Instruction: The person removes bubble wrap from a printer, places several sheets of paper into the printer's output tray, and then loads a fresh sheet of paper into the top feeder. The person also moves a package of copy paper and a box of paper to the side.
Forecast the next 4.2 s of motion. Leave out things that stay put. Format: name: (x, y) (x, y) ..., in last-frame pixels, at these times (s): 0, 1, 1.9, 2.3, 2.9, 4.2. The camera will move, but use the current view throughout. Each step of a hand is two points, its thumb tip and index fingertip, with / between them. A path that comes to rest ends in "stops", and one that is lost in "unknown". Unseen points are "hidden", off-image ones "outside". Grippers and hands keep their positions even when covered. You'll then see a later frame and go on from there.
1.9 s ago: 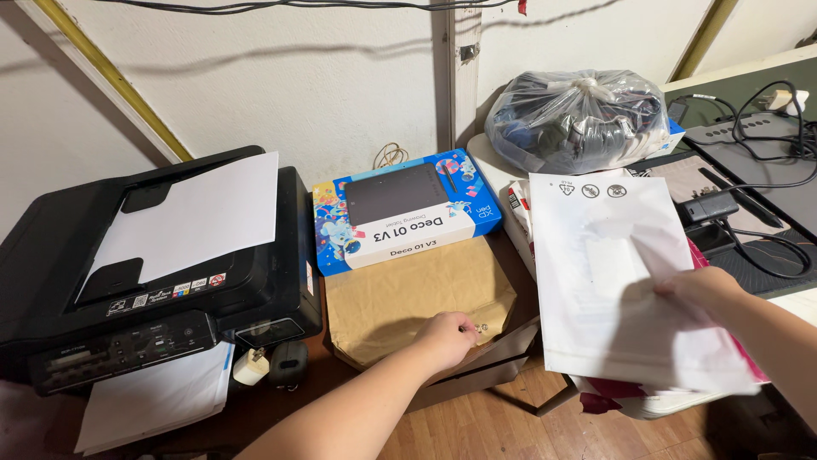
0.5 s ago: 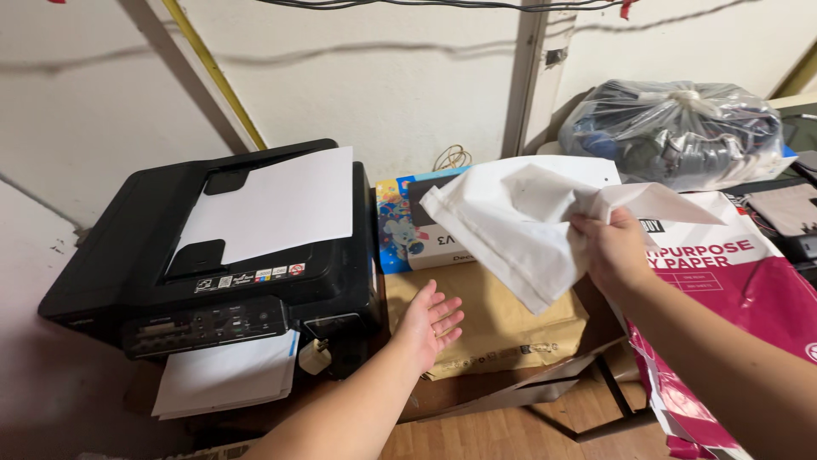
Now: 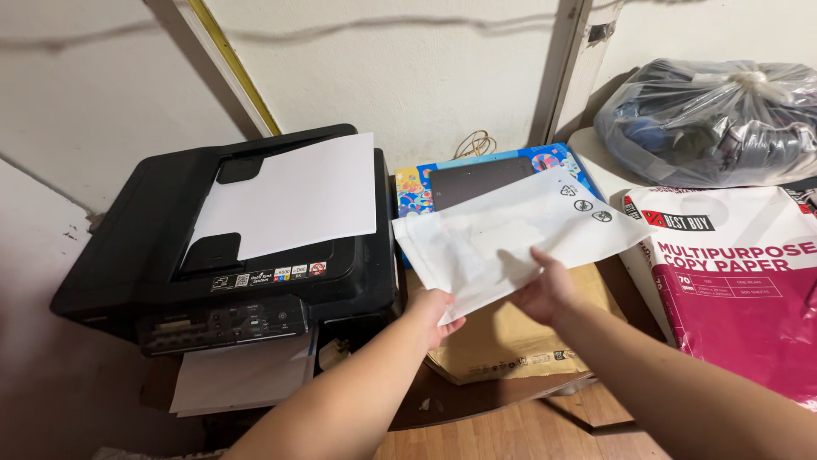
white translucent packaging sleeve: (513, 236) (490, 190) (487, 190) (485, 191) (522, 149) (522, 149)
magenta and white copy paper package: (738, 287) (738, 287) (738, 287) (738, 287) (738, 287) (694, 279)
left hand: (451, 295)/(452, 288) (416, 224)/(422, 236) (418, 246)/(425, 247) (426, 244)/(428, 257) (516, 262)/(515, 271) (548, 235)/(577, 256)
right hand: (536, 253)/(514, 259) (528, 229)/(517, 234) (530, 219)/(523, 229) (535, 227)/(530, 233) outside outside/(771, 240)

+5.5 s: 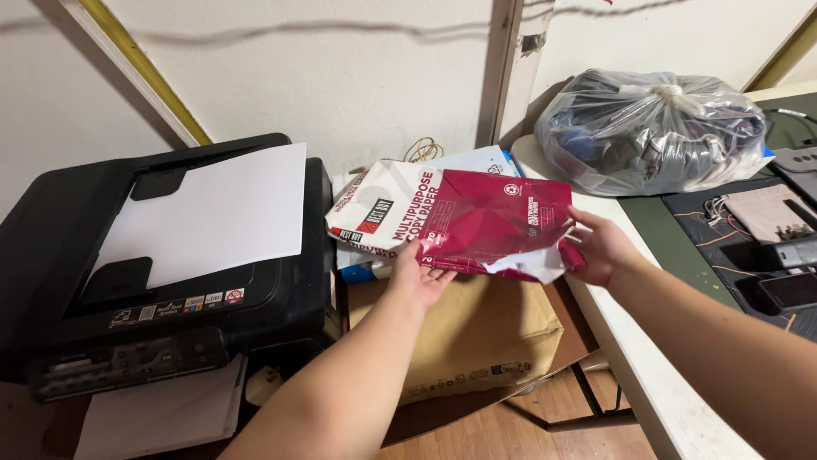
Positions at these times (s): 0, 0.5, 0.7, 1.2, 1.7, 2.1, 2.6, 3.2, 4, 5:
magenta and white copy paper package: (453, 220) (454, 219) (457, 209) (439, 207) (439, 207) (443, 208) (449, 209) stops
left hand: (416, 241)/(433, 241) (366, 224)/(381, 231) (372, 216)/(374, 217) (377, 251)/(385, 255) (353, 258)/(361, 263) (378, 266)/(377, 269) (242, 272)/(256, 267) (67, 382)/(69, 349) (122, 385)/(100, 331) (28, 414)/outside
right hand: (563, 208)/(543, 226) (539, 266)/(538, 247) (546, 253)/(543, 228) (538, 213)/(538, 194) (536, 227)/(533, 221) (522, 234)/(525, 232) (319, 244)/(324, 245) (248, 340)/(251, 289) (188, 361)/(172, 305) (216, 391)/(181, 332)

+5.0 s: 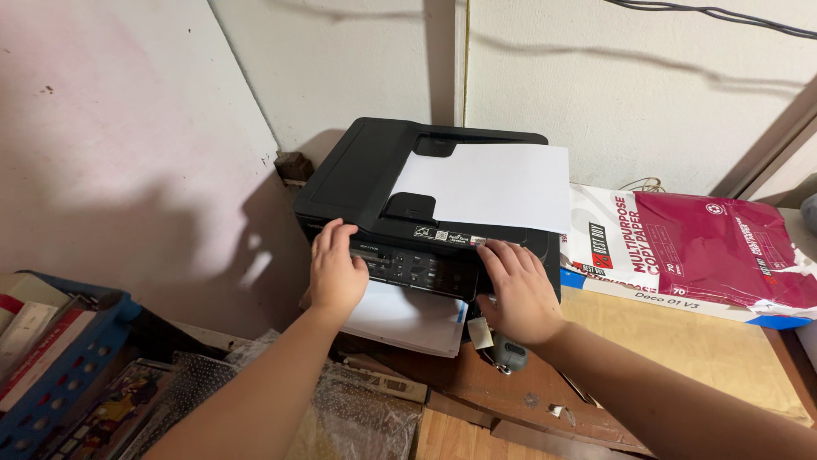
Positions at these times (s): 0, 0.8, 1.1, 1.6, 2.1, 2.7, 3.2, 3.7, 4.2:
white paper sheets: (488, 185) (488, 185) (488, 185) (488, 185) (488, 173) (485, 180) (484, 162) (479, 181) (475, 171)
left hand: (353, 258)/(352, 229) (360, 257)/(347, 235) (372, 252)/(362, 230) (384, 257)/(381, 224) (399, 271)/(393, 219) (403, 268)/(393, 222) (543, 196)/(519, 192) (574, 226)/(549, 200) (506, 175)/(508, 181)
right hand: (483, 299)/(483, 246) (535, 257)/(551, 246) (537, 262)/(558, 232) (490, 271)/(504, 223) (545, 187)/(557, 166) (542, 197)/(561, 211) (590, 173)/(588, 173) (614, 210)/(590, 227) (597, 204)/(577, 220)

